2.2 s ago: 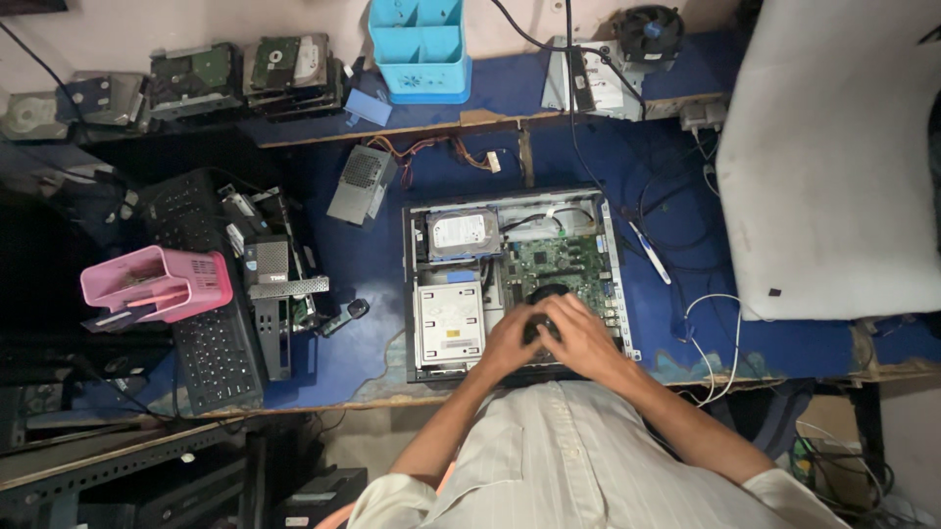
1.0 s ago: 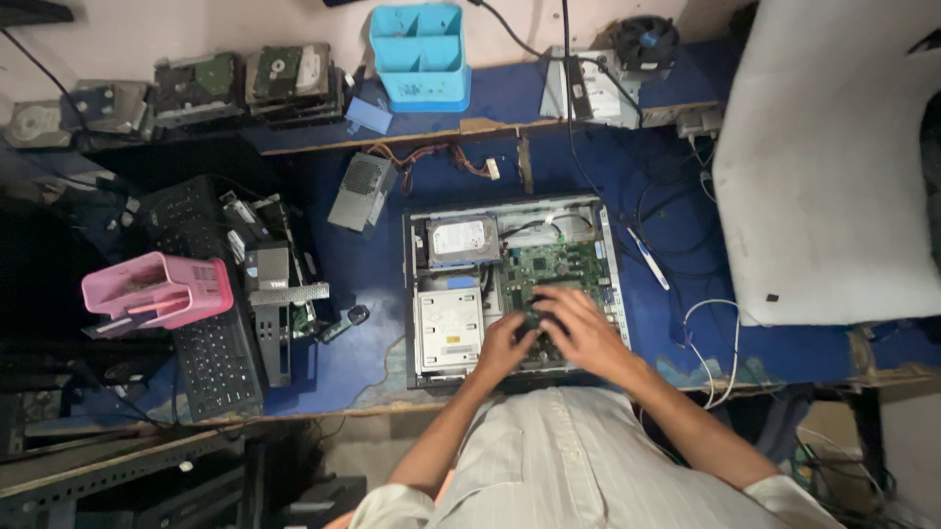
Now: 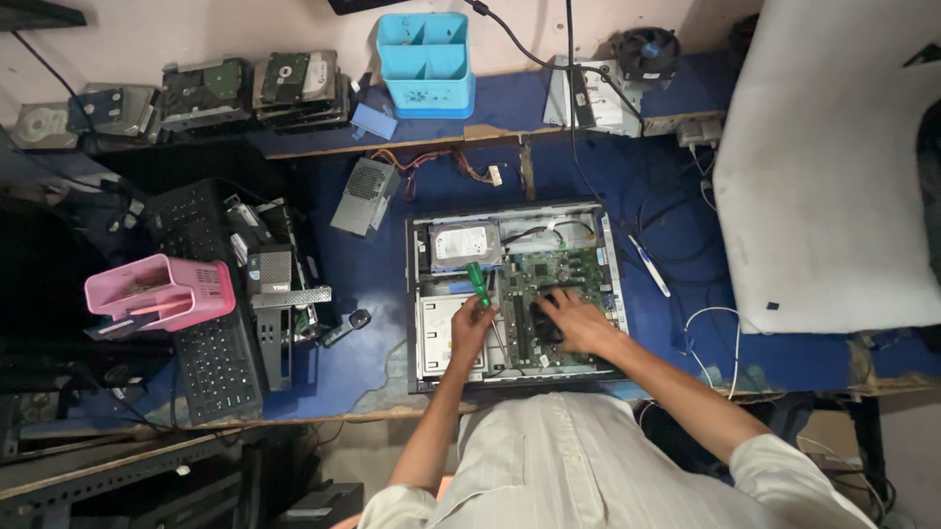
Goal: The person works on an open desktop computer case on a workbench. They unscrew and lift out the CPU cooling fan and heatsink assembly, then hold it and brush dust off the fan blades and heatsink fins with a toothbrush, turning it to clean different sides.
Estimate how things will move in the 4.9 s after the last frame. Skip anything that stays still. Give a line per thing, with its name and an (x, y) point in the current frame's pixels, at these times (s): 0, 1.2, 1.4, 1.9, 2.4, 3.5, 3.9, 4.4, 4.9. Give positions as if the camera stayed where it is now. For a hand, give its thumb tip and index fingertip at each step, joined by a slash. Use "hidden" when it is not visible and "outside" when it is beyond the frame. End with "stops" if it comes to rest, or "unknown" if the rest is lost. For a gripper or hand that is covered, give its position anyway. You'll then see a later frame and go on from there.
black CPU fan with heatsink: (554, 319) (578, 266) (595, 243) (567, 271) (539, 299) (549, 291) (548, 289) (546, 288) (551, 299)
green-handled screwdriver: (481, 289) (479, 290) (479, 291) (482, 277) (523, 249) (524, 227) stops
left hand: (501, 299)/(496, 286) (498, 298)/(494, 285) (500, 299)/(495, 285) (499, 293)/(497, 270) (499, 280)/(538, 271) (512, 280)/(546, 246) (509, 280)/(541, 249) (511, 280)/(543, 252) (521, 286)/(545, 251)
right hand: (561, 349)/(534, 294) (582, 296)/(583, 233) (609, 247)/(608, 214) (599, 262)/(581, 247) (534, 337)/(550, 282) (535, 335)/(563, 309) (533, 335)/(559, 301) (530, 329)/(552, 289) (538, 337)/(565, 313)

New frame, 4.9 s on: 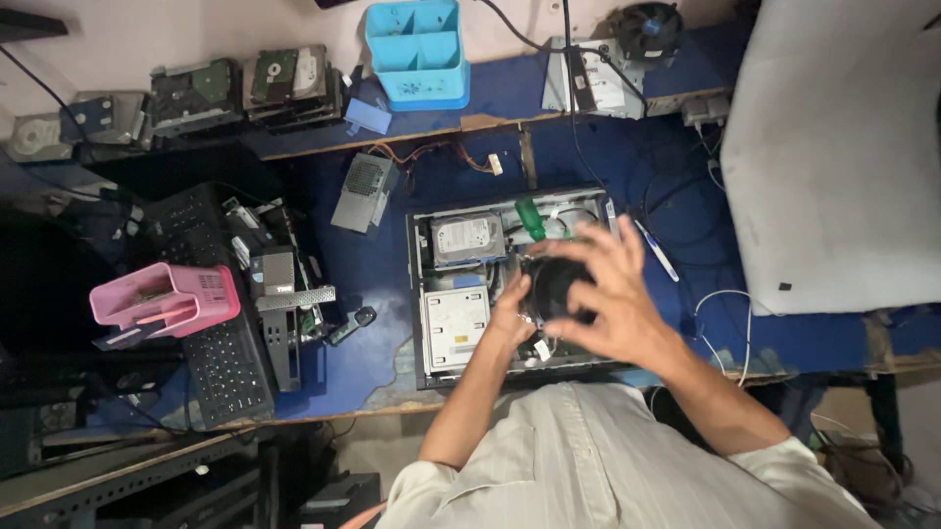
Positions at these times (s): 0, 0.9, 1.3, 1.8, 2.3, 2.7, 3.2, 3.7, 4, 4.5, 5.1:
black CPU fan with heatsink: (556, 289) (529, 285) (513, 281) (514, 285) (518, 266) (542, 259) (534, 258) (526, 255) (520, 252) (529, 263) (535, 266)
green-handled screwdriver: (531, 220) (500, 231) (482, 231) (482, 235) (477, 224) (495, 197) (487, 203) (465, 191) (460, 192) (470, 197) (481, 201)
white and blue toothbrush: (656, 250) (656, 250) (656, 250) (631, 250) (666, 257) (569, 262) (537, 255) (498, 314) (490, 346) hidden (521, 318)
left hand: (525, 278)/(549, 240) (491, 273)/(521, 251) (474, 272)/(501, 246) (474, 277)/(501, 250) (482, 266)/(501, 226) (503, 247)/(522, 203) (501, 251)/(520, 210) (486, 256)/(494, 198) (477, 252)/(491, 198) (489, 257)/(501, 207) (494, 260)/(511, 210)
right hand: (543, 331)/(570, 305) (665, 206)/(672, 210) (658, 249)/(666, 239) (651, 253)/(663, 261) (678, 262)/(671, 260) (660, 239)/(623, 211) (662, 231)/(615, 204) (652, 265)/(622, 232) (629, 285)/(591, 266) (662, 268)/(610, 231) (655, 296)/(621, 263)

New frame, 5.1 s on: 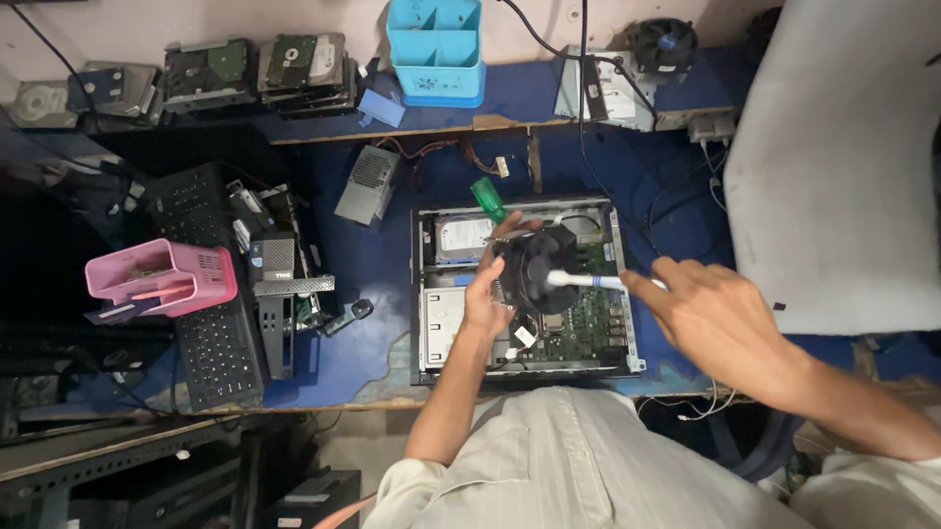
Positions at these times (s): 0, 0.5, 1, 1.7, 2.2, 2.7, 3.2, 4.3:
black CPU fan with heatsink: (538, 269) (551, 286) (548, 278) (541, 273) (534, 256) (539, 260) (540, 267) (536, 268)
green-handled screwdriver: (490, 201) (520, 211) (513, 204) (492, 201) (479, 195) (491, 197) (488, 193) (479, 195)
white and blue toothbrush: (604, 281) (600, 248) (588, 252) (590, 265) (597, 285) (610, 230) (595, 244) (599, 302)
left hand: (499, 261)/(518, 213) (511, 265)/(544, 225) (506, 260)/(539, 222) (499, 263)/(524, 215) (507, 245)/(511, 208) (511, 244)/(519, 213) (505, 250)/(519, 212) (504, 270)/(514, 217)
right hand: (657, 305)/(626, 271) (664, 262)/(616, 238) (643, 255)/(607, 243) (650, 286)/(611, 253) (646, 301)/(620, 275) (663, 258)/(641, 237) (656, 271)/(635, 257) (653, 303)/(624, 290)

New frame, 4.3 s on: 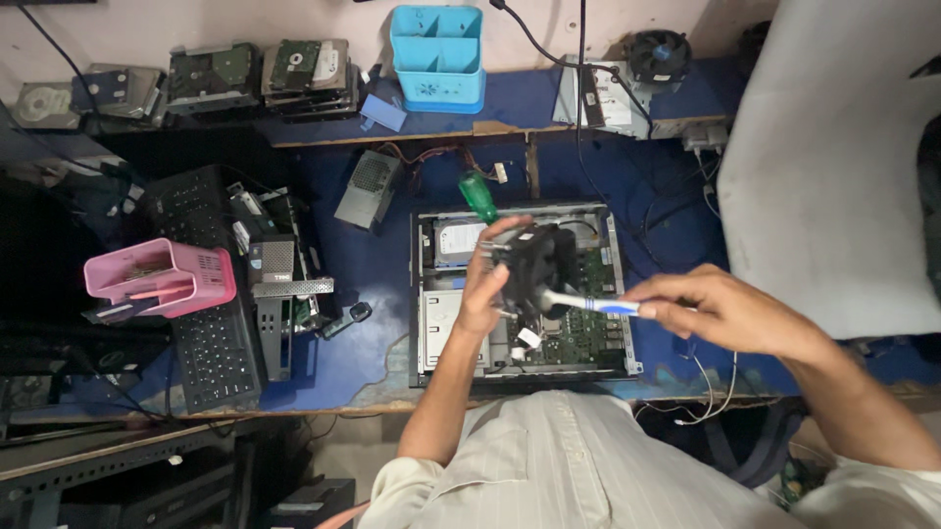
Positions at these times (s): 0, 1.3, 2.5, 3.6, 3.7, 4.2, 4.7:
black CPU fan with heatsink: (535, 270) (535, 285) (535, 287) (538, 288) (538, 291) (538, 294) (538, 286)
white and blue toothbrush: (597, 304) (605, 272) (609, 296) (616, 288) (603, 314) (612, 292) (621, 277)
left hand: (503, 272)/(514, 221) (505, 284)/(521, 230) (504, 290)/(524, 232) (506, 295)/(525, 234) (504, 296)/(523, 234) (505, 297)/(525, 236) (499, 289)/(521, 231)
right hand: (650, 305)/(622, 293) (673, 287)/(636, 268) (677, 324)/(643, 299) (678, 321)/(653, 295) (674, 337)/(645, 307) (672, 335)/(650, 314) (682, 322)/(673, 314)

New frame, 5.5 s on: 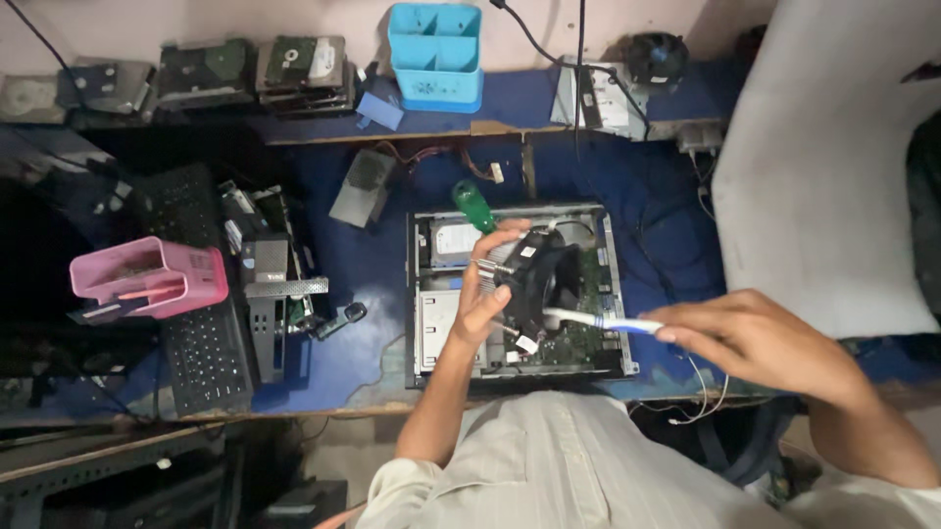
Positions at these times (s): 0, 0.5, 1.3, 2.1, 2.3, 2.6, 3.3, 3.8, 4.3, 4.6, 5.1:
black CPU fan with heatsink: (535, 284) (535, 278) (554, 292) (551, 276) (564, 286) (570, 302) (522, 249) (518, 252) (520, 249) (521, 248) (490, 239)
green-handled screwdriver: (473, 207) (477, 219) (485, 240) (470, 226) (487, 239) (489, 254) (443, 207) (437, 243) (425, 251) stops
white and blue toothbrush: (604, 320) (626, 315) (624, 273) (653, 271) (634, 281) (634, 286) (640, 234) (560, 272) (565, 281) (557, 274) (573, 315)
left hand: (506, 295)/(516, 235) (532, 302)/(522, 237) (562, 333)/(523, 233) (562, 325)/(507, 219) (569, 336)/(524, 231) (570, 349)/(529, 246) (508, 255)/(486, 215) (489, 260)/(479, 238) (515, 274)/(480, 241) (510, 271)/(474, 236) (453, 250)/(462, 232)
right hand: (678, 327)/(662, 313) (689, 326)/(667, 310) (677, 297)/(654, 272) (714, 295)/(694, 269) (696, 311)/(674, 290) (699, 298)/(677, 275) (673, 266)/(666, 242) (601, 309)/(590, 284) (606, 312)/(596, 288) (604, 311)/(594, 285) (607, 339)/(596, 315)

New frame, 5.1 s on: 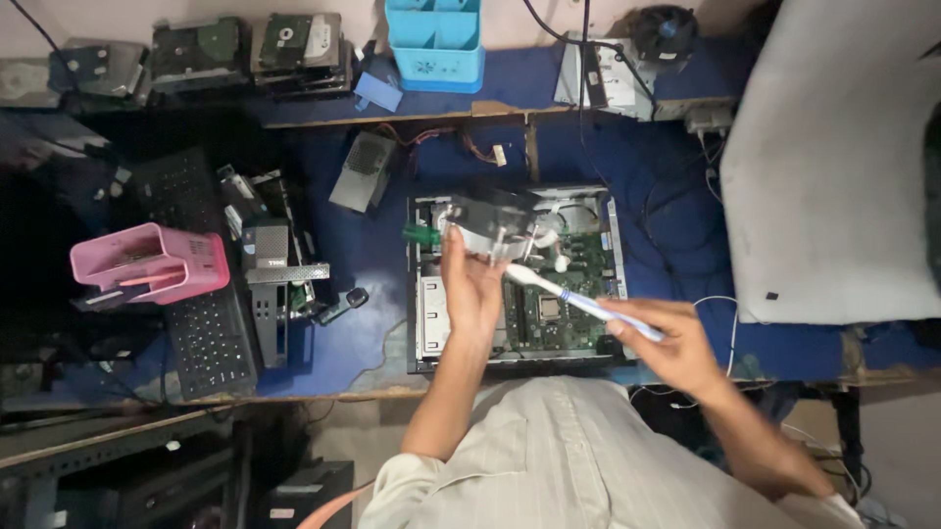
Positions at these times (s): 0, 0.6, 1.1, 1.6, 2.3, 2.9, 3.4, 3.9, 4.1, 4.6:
black CPU fan with heatsink: (493, 223) (505, 227) (519, 231) (496, 222) (494, 229) (499, 223) (492, 222) (545, 244) (545, 247) (545, 262)
green-handled screwdriver: (423, 235) (442, 229) (457, 224) hidden hidden (438, 244) (434, 242) (481, 233) (479, 237) (491, 229)
white and blue toothbrush: (576, 300) (589, 267) (570, 261) (567, 276) (604, 237) (589, 275) (663, 265) (573, 284) (548, 255) (547, 294)
left hand: (454, 234)/(464, 216) (450, 232)/(485, 212) (462, 234)/(498, 218) (450, 234)/(488, 223) (449, 230)/(495, 217) (461, 229)/(487, 218) (455, 227)/(482, 215) (504, 240)/(529, 232) (506, 244)/(535, 237) (492, 255)/(508, 251)
right hand: (611, 324)/(599, 300) (614, 296)/(613, 273) (613, 286)/(607, 267) (601, 298)/(600, 276) (636, 260)/(633, 241) (622, 285)/(620, 266) (633, 283)/(645, 268) (549, 292)/(575, 229) (548, 296)/(581, 229) (558, 307)/(584, 257)

